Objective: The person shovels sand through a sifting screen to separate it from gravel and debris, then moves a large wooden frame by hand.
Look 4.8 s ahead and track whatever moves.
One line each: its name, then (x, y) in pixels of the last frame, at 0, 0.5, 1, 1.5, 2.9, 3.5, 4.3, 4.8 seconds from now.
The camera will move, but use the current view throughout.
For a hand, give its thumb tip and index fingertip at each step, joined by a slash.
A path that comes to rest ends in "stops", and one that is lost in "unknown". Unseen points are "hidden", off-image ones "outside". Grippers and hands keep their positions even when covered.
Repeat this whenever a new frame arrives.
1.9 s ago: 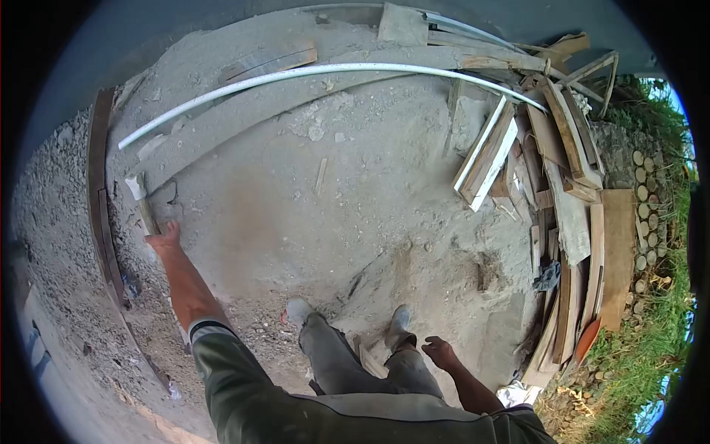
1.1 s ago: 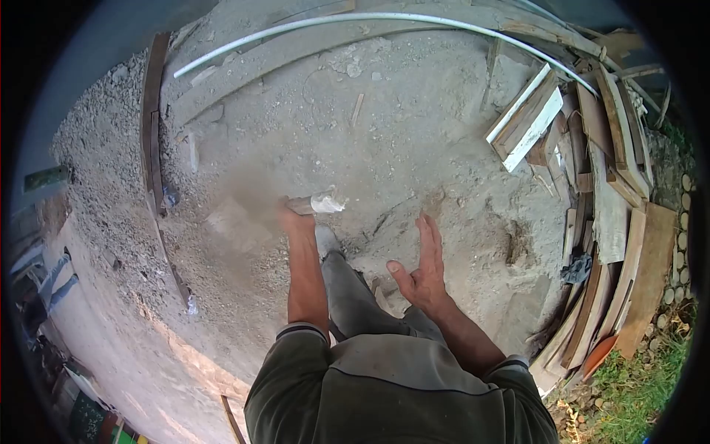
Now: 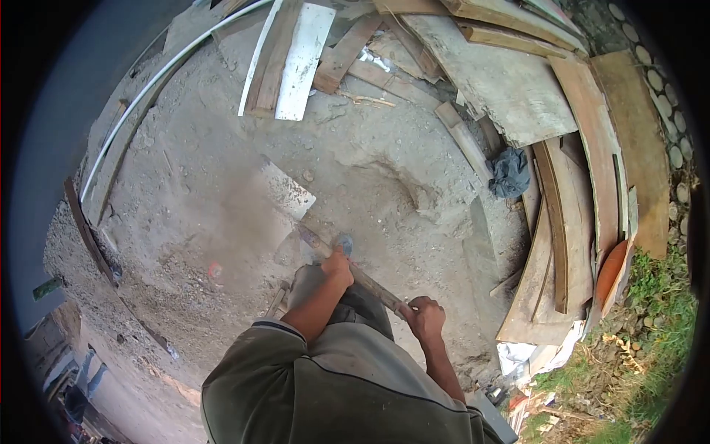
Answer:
square metal shovel with wooden handle: (309, 238) (394, 238) (441, 305) (418, 226) (491, 276) outside (386, 340) (369, 317)
left hand: (340, 245)/(342, 252) (413, 251)/(408, 259) (462, 319)/(456, 322) (434, 240)/(431, 241) (512, 279)/(510, 281) outside (403, 325)/(403, 326) (400, 313)/(397, 315)
right hand: (399, 307)/(412, 305) (431, 336)/(440, 333) (468, 386)/(475, 386) (446, 310)/(452, 311) (537, 328)/(542, 323) (461, 426)/(461, 436) (468, 338)/(472, 325) (374, 243)/(383, 234)

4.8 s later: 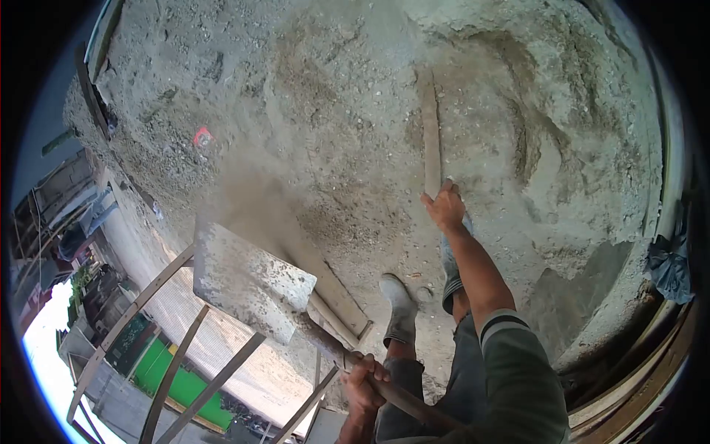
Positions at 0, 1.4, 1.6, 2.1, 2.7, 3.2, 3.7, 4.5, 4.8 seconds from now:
square metal shovel with wooden handle: (314, 332) (369, 345) (396, 366) (472, 381) (535, 326) (525, 348) (416, 408) (211, 439) (359, 419)
short thin wooden slat: (430, 135) (567, 92) hidden hidden hidden hidden hidden hidden hidden
left hand: (366, 361)/(362, 357) (413, 368)/(415, 361) (436, 386)/(434, 388) (483, 398)/(478, 401) (528, 352)/(526, 353) (526, 373)/(520, 373) outside/(436, 442) outside (412, 418)/(408, 420)
right hand: (423, 194)/(446, 187) (611, 302)/(651, 266) unknown

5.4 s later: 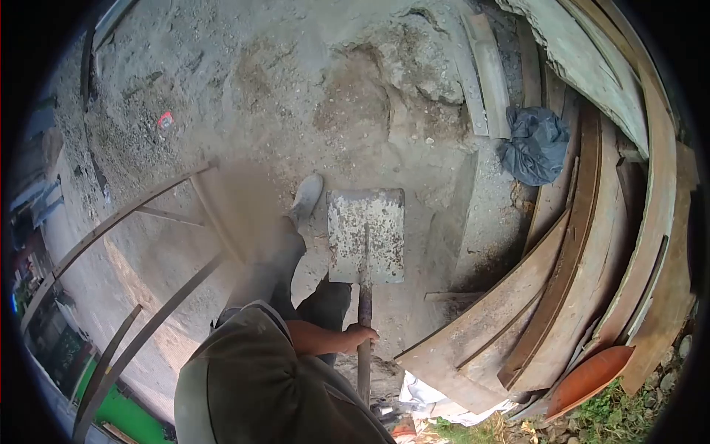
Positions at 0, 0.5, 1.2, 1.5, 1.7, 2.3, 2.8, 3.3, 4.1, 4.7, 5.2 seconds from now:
square metal shovel with wooden handle: (365, 305) (390, 206) (407, 332) (204, 321) (106, 377) (242, 319) (377, 326) (400, 192) (325, 309) (119, 371) (349, 301)
left hand: (378, 337)/(373, 333) (395, 238)/(391, 236) (433, 356)/(427, 357) (240, 317)/(241, 320) (124, 395)/(127, 394) (290, 326)/(287, 326) (391, 352)/(388, 348) (406, 220)/(404, 218) (364, 316)/(359, 318) (148, 395)/(148, 394) (363, 322)/(360, 322)
right hand: (356, 408)/(367, 414) (353, 314)/(364, 324) (418, 430)/(425, 435) (322, 408)/(326, 417) (250, 430)/(242, 438) (362, 412)/(374, 409) (381, 400)/(395, 403) (369, 300)/(382, 307) (384, 404)/(400, 408) (282, 418)/(285, 419) (351, 397)/(363, 398)

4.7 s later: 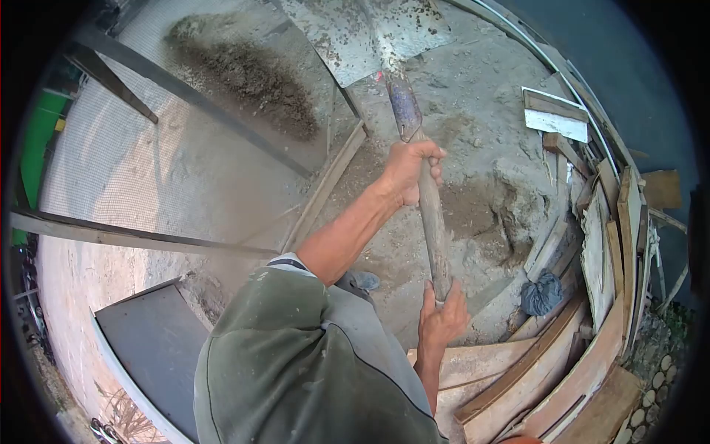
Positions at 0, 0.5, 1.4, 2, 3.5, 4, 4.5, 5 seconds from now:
square metal shovel with wooden handle: (405, 109) (406, 288) (443, 268) (433, 297) (395, 268) (362, 300) (434, 254) (429, 286)
left hand: (439, 153)/(432, 152) (397, 311)/(395, 308) (429, 283)/(429, 281) (434, 327)/(431, 325) (394, 296)/(392, 295) (356, 319)/(355, 316) (421, 268)/(421, 266) (427, 312)/(423, 309)
right hand: (431, 285)/(455, 281) (348, 358)/(349, 368) (389, 292)/(383, 306) (379, 386)/(392, 396) (351, 364)/(357, 369) (313, 355)/(313, 362) (392, 283)/(389, 293) (370, 362)/(375, 373)

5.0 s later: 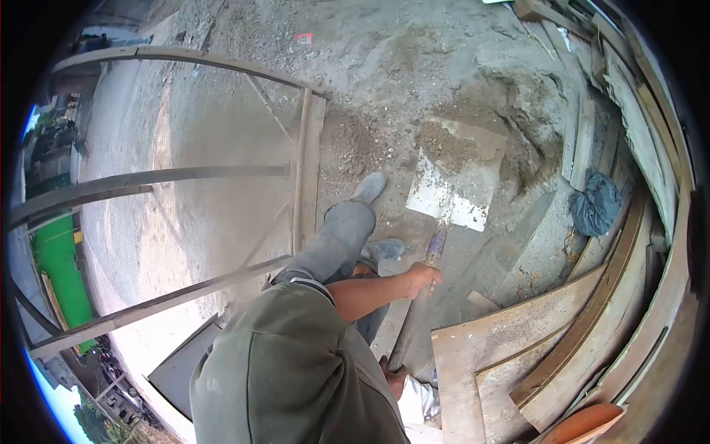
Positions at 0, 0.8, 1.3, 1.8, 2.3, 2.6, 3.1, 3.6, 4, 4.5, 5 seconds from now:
square metal shovel with wooden handle: (436, 245) (60, 189) (212, 157) (385, 240) (385, 266) (448, 198) (437, 205) (163, 83) hidden (399, 193) (372, 241)
left hand: (442, 280)/(436, 278) (78, 170)/(82, 177) (232, 190)/(231, 193) (393, 270)/(391, 268) (381, 291)/(379, 287) (439, 218)/(438, 216) (438, 237)/(433, 235) (213, 69)/(211, 79) (66, 90)/(69, 98) (422, 224)/(417, 228) (390, 265)/(386, 265)
right hand: (384, 359)/(397, 367) (187, 290)/(168, 290) (323, 307)/(342, 304) (352, 347)/(367, 354) (329, 333)/(330, 343) (401, 252)/(404, 262) (384, 305)/(396, 315) (315, 210)/(319, 184) (221, 191)/(219, 149) (399, 336)/(418, 345) (374, 353)/(388, 365)

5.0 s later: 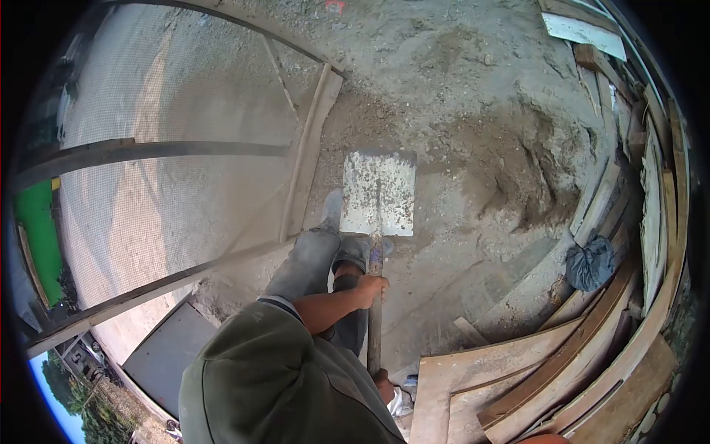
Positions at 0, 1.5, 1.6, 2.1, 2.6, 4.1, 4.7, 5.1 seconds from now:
square metal shovel with wooden handle: (375, 256) (367, 209) (362, 214) (354, 200) (361, 194) (349, 173) (370, 196) (289, 133)
left hand: (390, 285)/(385, 284) (380, 227)/(377, 228) (374, 233)/(370, 233) (360, 222)/(357, 222) (371, 225)/(369, 225) (353, 195)/(351, 195) (375, 222)/(373, 222) (311, 167)/(306, 165)
right hand: (363, 370)/(375, 381) (373, 292)/(380, 292) (362, 297)/(369, 298) (336, 281)/(342, 285) (350, 318)/(361, 322) (322, 248)/(332, 256) (335, 283)/(345, 292) (331, 285)/(350, 285)

